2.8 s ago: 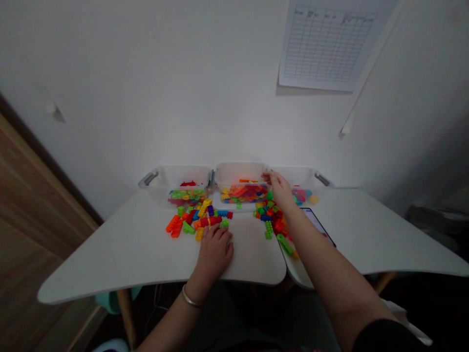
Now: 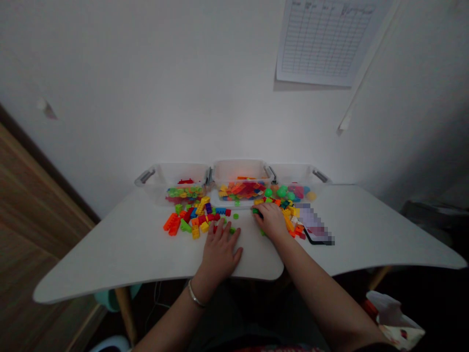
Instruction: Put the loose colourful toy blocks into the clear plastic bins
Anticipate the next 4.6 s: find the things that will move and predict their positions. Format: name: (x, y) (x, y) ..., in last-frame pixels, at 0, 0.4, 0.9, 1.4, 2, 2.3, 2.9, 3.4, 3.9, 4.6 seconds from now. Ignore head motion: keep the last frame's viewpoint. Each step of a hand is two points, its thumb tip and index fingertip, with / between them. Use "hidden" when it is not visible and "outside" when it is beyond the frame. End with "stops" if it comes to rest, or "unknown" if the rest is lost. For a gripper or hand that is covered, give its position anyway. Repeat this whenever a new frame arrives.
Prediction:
dark green block: (255, 210) (262, 198) (264, 174) hidden hidden hidden hidden hidden hidden hidden
small round green piece: (232, 231) (228, 234) (228, 234) (228, 234) (232, 235) (233, 236) (235, 234) (232, 230) (187, 184) hidden
left hand: (241, 247)/(240, 229) (236, 245)/(236, 231) (233, 245)/(238, 236) (235, 246)/(241, 236) (219, 236)/(220, 226) (223, 239)/(227, 228) (228, 239)/(233, 229) (226, 231)/(226, 229) (185, 188)/(184, 186) (192, 183)/(191, 186)
right hand: (257, 213)/(253, 208) (261, 200)/(260, 194) (262, 176)/(260, 175) (252, 193)/(247, 188) (233, 239)/(228, 229) (235, 237)/(230, 235) (236, 235)/(233, 233) (238, 235)/(232, 225) (235, 236)/(232, 220) (236, 235)/(233, 219)

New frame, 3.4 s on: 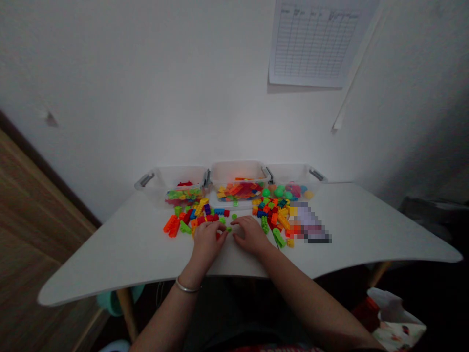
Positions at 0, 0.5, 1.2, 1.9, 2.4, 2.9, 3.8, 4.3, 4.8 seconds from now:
small round green piece: (229, 229) (185, 186) hidden hidden hidden hidden hidden hidden hidden
small round green piece: (234, 217) hidden hidden hidden (236, 224) (238, 226) (189, 186) hidden hidden
left hand: (225, 231)/(225, 229) (183, 189)/(182, 188) (191, 185)/(189, 188) (187, 186)/(193, 183) (231, 229)/(232, 227) (233, 228)/(233, 228) (190, 187)/(189, 186) (190, 190)/(190, 184) (195, 198)/(188, 182)

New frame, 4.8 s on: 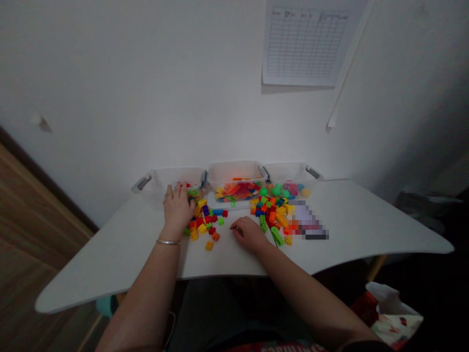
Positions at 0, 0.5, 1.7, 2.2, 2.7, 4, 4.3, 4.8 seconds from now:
purple block: (205, 210) hidden (232, 224) (234, 224) (234, 226) (250, 177) stops
left hand: (193, 200)/(185, 184) (205, 215)/(208, 209) (229, 237)/(235, 232) (222, 241)/(232, 226) (216, 234)/(215, 220) (214, 235)/(214, 225) stops
right hand: (236, 231)/(230, 231) (237, 231)/(231, 231) (241, 228)/(232, 217) (237, 229)/(232, 225) (235, 229)/(232, 222) (249, 179)/(246, 173) (247, 185)/(248, 177) (236, 213)/(234, 197)

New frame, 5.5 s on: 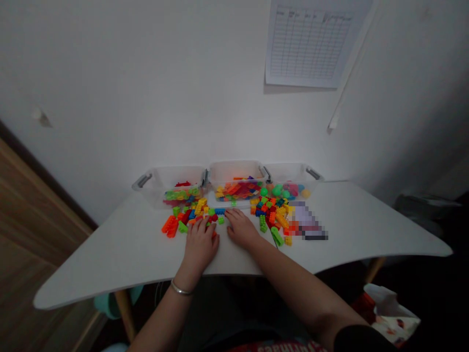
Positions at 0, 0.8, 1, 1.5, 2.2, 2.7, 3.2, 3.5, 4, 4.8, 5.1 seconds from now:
small red square block: (226, 213) (234, 219) (233, 221) (248, 176) (245, 178) (245, 178) (245, 178) (245, 178) (245, 178) (245, 178) hidden
long blue block: (220, 211) (220, 211) (220, 211) (220, 211) (220, 211) (220, 211) (227, 213) (232, 216) (234, 216) (237, 206) (241, 177)
right hand: (229, 227)/(224, 212) (235, 221)/(229, 213) (232, 224)/(226, 223) (249, 178)/(244, 175) (245, 189)/(245, 173) (232, 223)/(220, 211) (230, 225)/(224, 211) (236, 221)/(229, 214) (234, 219)/(234, 214) (234, 209)/(230, 201) (242, 178)/(240, 173)

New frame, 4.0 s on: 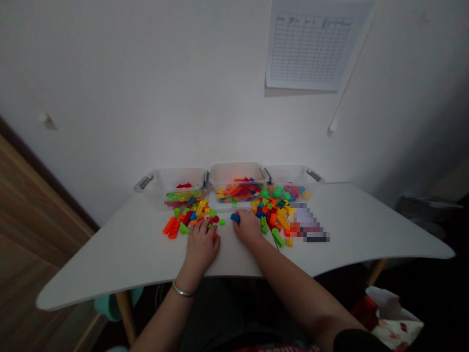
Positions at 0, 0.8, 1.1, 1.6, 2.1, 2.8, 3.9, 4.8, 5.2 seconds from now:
long blue block: (235, 218) (238, 208) (242, 180) (230, 179) hidden hidden hidden hidden hidden
small lime green block: (221, 222) (221, 222) (221, 222) (221, 222) (221, 222) (222, 223) (234, 220) (247, 185) hidden
right hand: (235, 221)/(235, 216) (235, 211)/(231, 203) (243, 181)/(241, 175) (233, 187)/(231, 176) (233, 195)/(230, 179) (224, 230)/(216, 220) (233, 223)/(229, 216) (246, 188)/(244, 182) (241, 204)/(240, 189)

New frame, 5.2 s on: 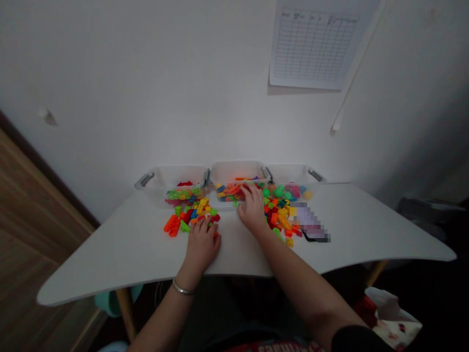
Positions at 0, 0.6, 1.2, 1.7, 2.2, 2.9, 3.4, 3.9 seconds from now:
red rectangular block: (215, 218) (218, 221) (231, 220) (231, 219) (253, 179) hidden hidden hidden
right hand: (242, 203)/(241, 187) (222, 232)/(212, 220) (231, 223)/(228, 213) (231, 221)/(228, 215) (251, 180)/(249, 175) (260, 181)/(256, 173) (235, 221)/(228, 204) (225, 226)/(213, 213)

